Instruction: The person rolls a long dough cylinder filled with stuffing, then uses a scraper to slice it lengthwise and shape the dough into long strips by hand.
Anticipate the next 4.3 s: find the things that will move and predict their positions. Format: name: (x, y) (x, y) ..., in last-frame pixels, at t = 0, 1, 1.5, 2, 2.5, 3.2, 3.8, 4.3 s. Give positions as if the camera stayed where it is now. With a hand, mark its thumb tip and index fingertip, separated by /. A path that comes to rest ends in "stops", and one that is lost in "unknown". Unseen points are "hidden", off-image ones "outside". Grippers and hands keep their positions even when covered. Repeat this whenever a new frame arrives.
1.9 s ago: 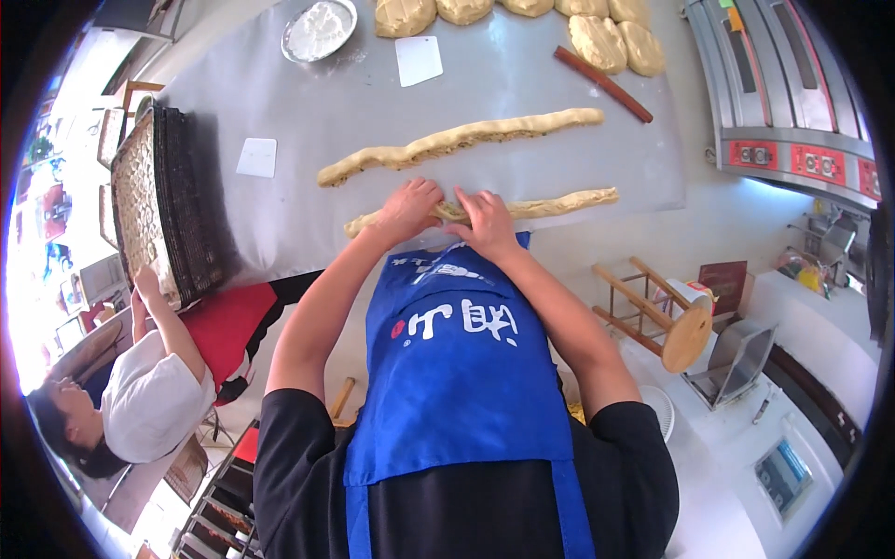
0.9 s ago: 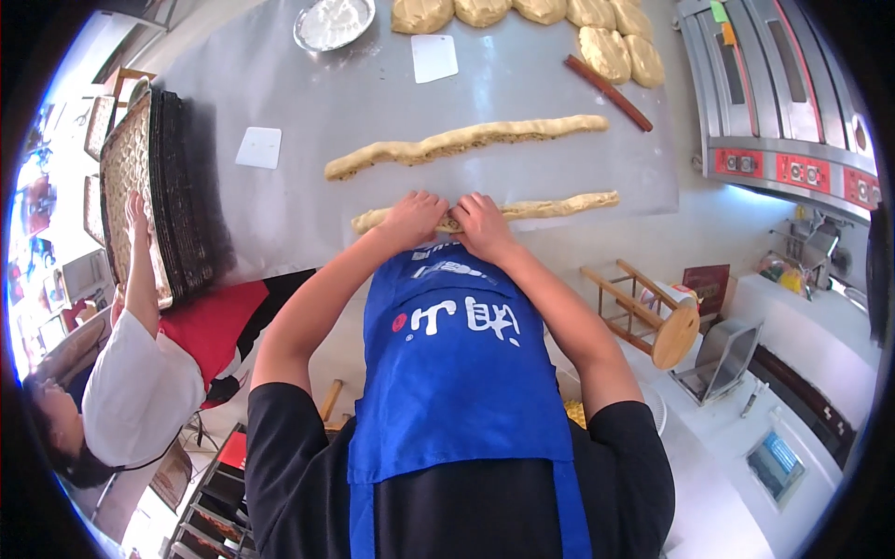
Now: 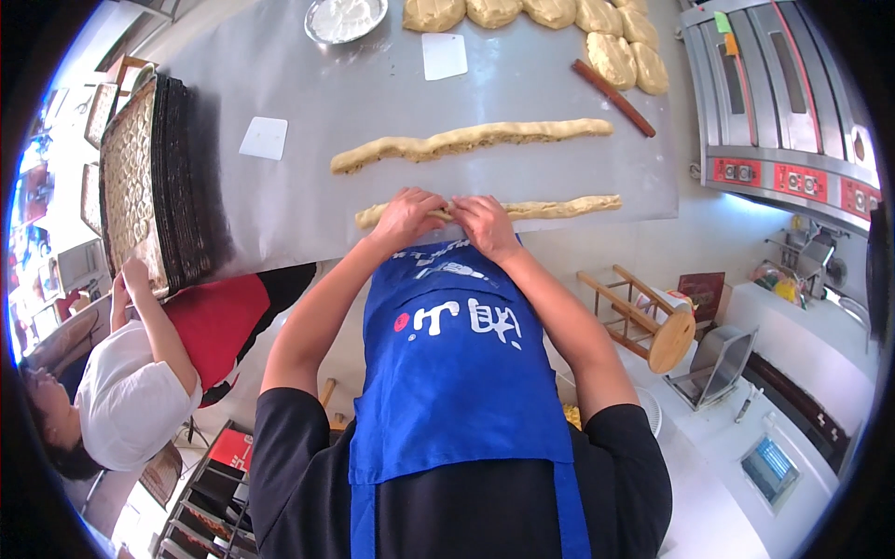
left hand: (443, 225)/(446, 206) (465, 215)/(465, 205) (464, 210)/(465, 204) (422, 221)/(423, 197) (414, 232)/(418, 206) (406, 238)/(402, 210) (392, 242)/(386, 219) (379, 234)/(372, 207)
right hand: (459, 220)/(452, 208) (472, 222)/(471, 203) (470, 218)/(471, 205) (457, 211)/(465, 186) (429, 224)/(430, 211) (415, 235)/(412, 209) (413, 236)/(403, 212) (406, 230)/(399, 212)

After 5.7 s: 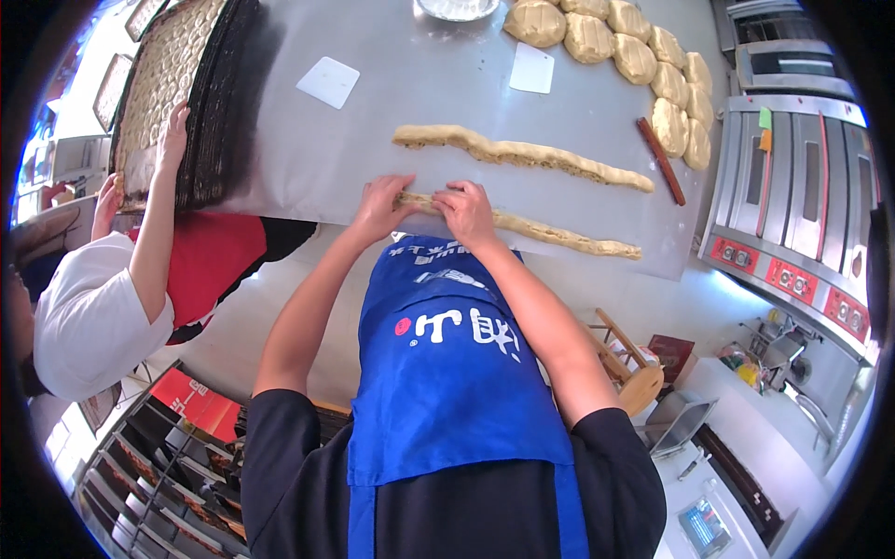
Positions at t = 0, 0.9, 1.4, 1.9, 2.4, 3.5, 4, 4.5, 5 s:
long stuffed dough roll: (512, 222) (495, 223) (499, 223) (514, 225) (515, 225) (541, 228) (591, 242) (587, 242) (600, 247)
left hand: (415, 202)/(416, 179) (401, 207)/(402, 201) (406, 213)/(409, 196) (434, 215)/(436, 197) (441, 213)/(445, 200) (536, 241)/(537, 228) (540, 236)/(537, 225) (567, 244)/(568, 233) (581, 250)/(583, 235)
right hand: (432, 212)/(435, 185) (410, 205)/(411, 195) (476, 171)/(481, 163) (480, 209)/(480, 199) (457, 217)/(456, 206) (543, 239)/(545, 226) (609, 236)/(612, 225) (584, 251)/(585, 239) (617, 242)/(623, 230)

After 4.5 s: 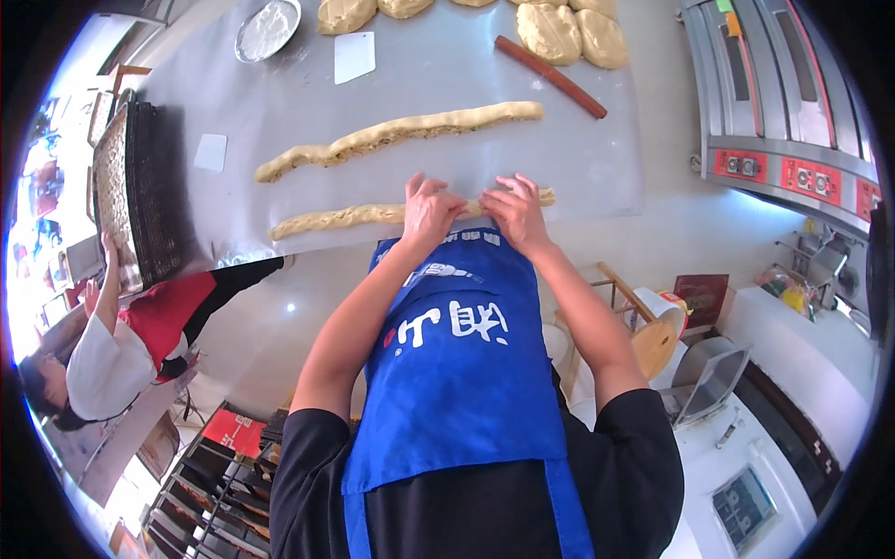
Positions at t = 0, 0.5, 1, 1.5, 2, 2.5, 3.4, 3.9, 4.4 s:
long stuffed dough roll: (417, 212) (422, 215) (426, 217) (422, 215) (397, 215) (343, 191) (300, 199) (236, 198) (236, 198)
left hand: (463, 211)/(463, 199) (479, 213)/(479, 196) (470, 230)/(468, 188) (424, 226)/(407, 191) (424, 233)/(408, 193) (375, 233)/(342, 203) (336, 233)/(314, 201) (262, 241)/(254, 235) (250, 176)/(227, 155)
right hand: (486, 213)/(481, 200) (522, 190)/(523, 173) (520, 205)/(522, 183) (517, 210)/(515, 194) (437, 230)/(440, 190) (421, 204)/(425, 173) (330, 207)/(324, 164) (269, 41)/(280, 7) (276, 24)/outside

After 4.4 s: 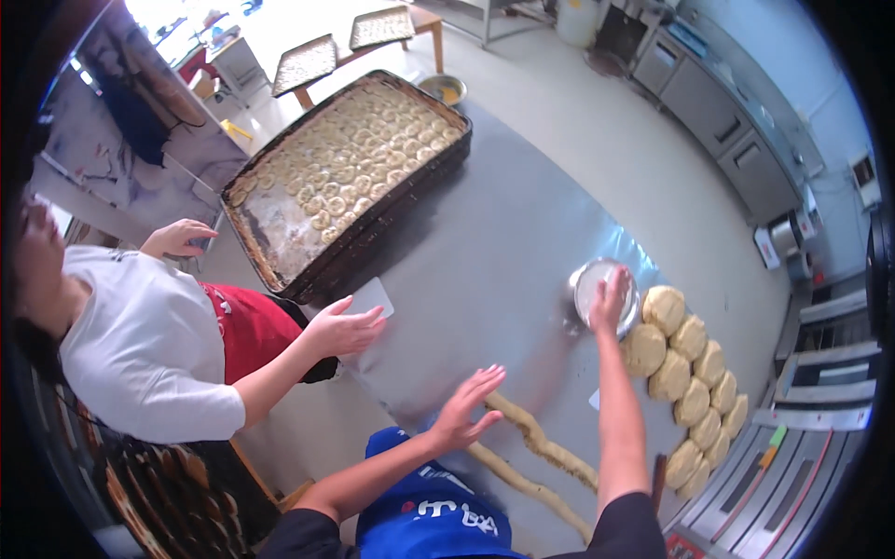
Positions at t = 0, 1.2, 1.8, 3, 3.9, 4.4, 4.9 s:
long stuffed dough roll: (526, 485) (543, 498) (534, 488) (533, 492) (528, 490) (532, 486) (552, 496)
left hand: (503, 416)/(505, 374) (539, 475)/(535, 466) (481, 464)/(480, 443) (464, 447)/(474, 417) (432, 425)/(438, 403) (565, 497)/(582, 475) (567, 490)/(588, 462)
right hand: (600, 279)/(620, 264) (560, 469)/(565, 460) (495, 465)/(507, 458) (480, 484)/(506, 464) (572, 512)/(583, 501) (562, 508)/(585, 497) (569, 499)/(597, 485)

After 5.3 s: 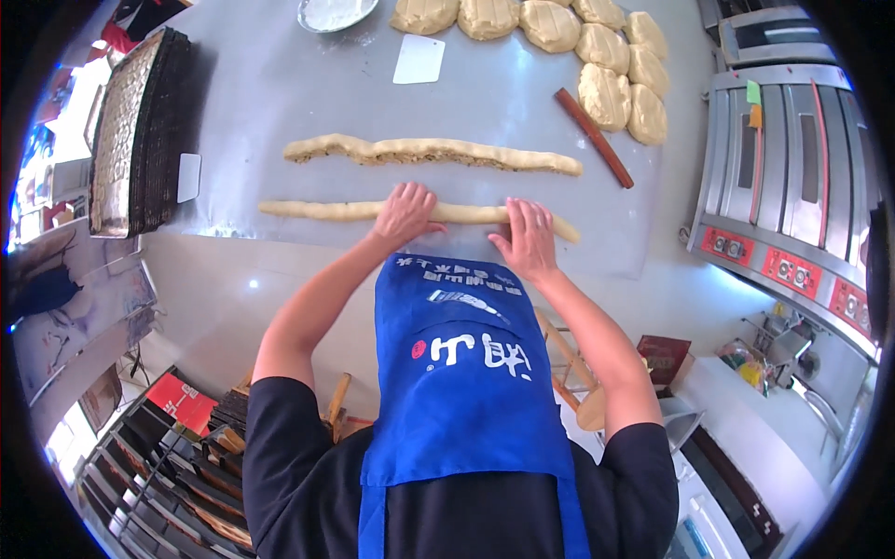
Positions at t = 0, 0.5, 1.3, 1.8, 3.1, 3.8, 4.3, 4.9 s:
long stuffed dough roll: (425, 212) (417, 205) (425, 209) (422, 208) (435, 202) (442, 209) (445, 205) (439, 211)
left hand: (443, 230)/(430, 198) (455, 232)/(453, 199) (449, 225)/(438, 196) (442, 228)/(431, 201) (517, 220)/(506, 199) (503, 258)/(515, 231) (525, 214)/(527, 173) (482, 236)/(474, 210)
right hand: (490, 238)/(506, 199) (458, 220)/(469, 201) (466, 223)/(482, 203) (451, 217)/(457, 200) (532, 220)/(554, 199) (509, 272)/(525, 233) (534, 205)/(558, 171) (531, 239)/(549, 219)

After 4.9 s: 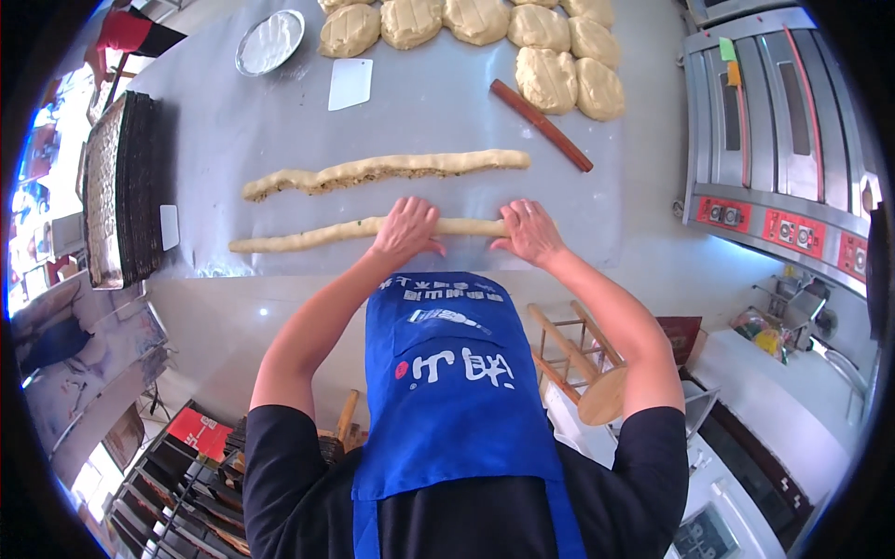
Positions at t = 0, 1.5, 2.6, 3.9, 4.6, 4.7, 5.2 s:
long stuffed dough roll: (394, 225) (381, 229) (366, 235) (411, 230) (388, 238) stops
left hand: (443, 243)/(429, 219) (360, 251)/(336, 226) (289, 261)/(268, 224) (490, 232)/(482, 191) (445, 246)/(432, 221) (448, 247)/(435, 224) (482, 245)/(472, 223)
right hand: (492, 240)/(507, 216) (511, 250)/(518, 215) (500, 242)/(515, 204) (519, 225)/(526, 193) (510, 237)/(524, 199) (506, 236)/(522, 197) (505, 246)/(512, 200)

